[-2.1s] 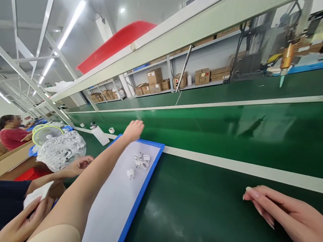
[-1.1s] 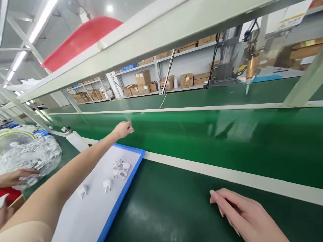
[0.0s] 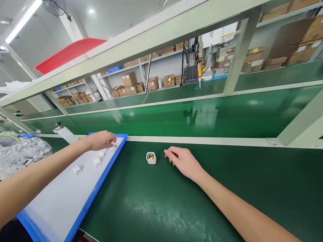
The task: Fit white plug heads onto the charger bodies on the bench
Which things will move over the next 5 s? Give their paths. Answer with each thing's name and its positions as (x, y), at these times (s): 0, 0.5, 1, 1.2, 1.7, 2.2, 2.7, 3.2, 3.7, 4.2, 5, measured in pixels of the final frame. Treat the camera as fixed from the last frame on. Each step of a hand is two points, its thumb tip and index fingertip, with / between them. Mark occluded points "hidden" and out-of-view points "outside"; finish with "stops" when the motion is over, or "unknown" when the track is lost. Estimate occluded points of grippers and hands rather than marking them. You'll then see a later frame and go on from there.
white charger body: (151, 158) (152, 158) (152, 159) (152, 158) (206, 167) (213, 177) (221, 187) (215, 176) (213, 175) (204, 170) (208, 171)
white two-pin plug head: (114, 144) (166, 156) (162, 155) (163, 154) (202, 140) (209, 156) (203, 149) (211, 150) (223, 183) (223, 183) (211, 150)
left hand: (114, 144)/(115, 145) (159, 158)/(157, 159) (155, 162)/(158, 160) (150, 164)/(156, 156) (205, 171)/(201, 162) (212, 181)/(203, 176) (217, 188)/(211, 183) (213, 179)/(205, 177) (212, 176)/(205, 174) (209, 174)/(199, 170) (209, 175)/(202, 171)
right hand: (166, 150)/(168, 159) (169, 149)/(166, 155) (164, 160)/(161, 157) (165, 161)/(162, 156) (204, 138)/(204, 144) (224, 157)/(222, 162) (206, 158)/(203, 145) (211, 155)/(210, 144) (220, 161)/(208, 161) unknown

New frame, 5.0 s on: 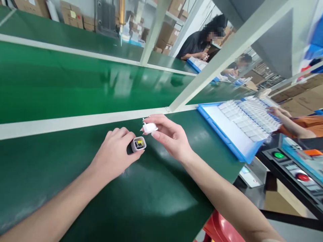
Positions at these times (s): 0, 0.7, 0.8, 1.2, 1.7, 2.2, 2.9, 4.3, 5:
white charger body: (139, 144) (138, 145) (138, 144) (138, 145) (140, 146) (139, 146) (139, 146) (145, 143) (145, 152)
white two-pin plug head: (150, 128) (145, 138) (146, 138) (144, 138) (145, 137) (144, 139) (143, 140) (146, 130) (158, 138)
left hand: (140, 148)/(133, 146) (141, 145)/(137, 143) (141, 146)/(137, 144) (142, 145)/(139, 144) (143, 144)/(139, 145) (143, 145)/(138, 146) (143, 145)/(138, 146) (150, 143)/(146, 146) (147, 157)/(143, 152)
right hand: (152, 136)/(149, 123) (145, 142)/(143, 133) (145, 142)/(144, 135) (145, 140)/(142, 134) (145, 140)/(143, 133) (146, 140)/(142, 134) (145, 142)/(140, 137) (146, 152)/(147, 136) (158, 133)/(156, 134)

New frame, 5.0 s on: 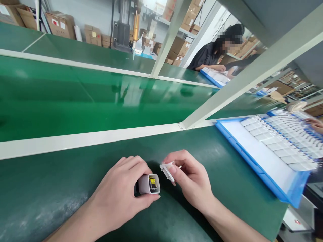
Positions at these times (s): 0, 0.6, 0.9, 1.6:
white charger body: (150, 184) (144, 181) stops
white two-pin plug head: (168, 173) (154, 178) (154, 178) (150, 181)
left hand: (152, 192)/(148, 184) (150, 183)/(144, 182) (149, 184)/(144, 182) (154, 190)/(146, 181)
right hand: (167, 166)/(165, 165) (154, 182)/(154, 177) (155, 180)/(153, 181) (150, 182)/(151, 187)

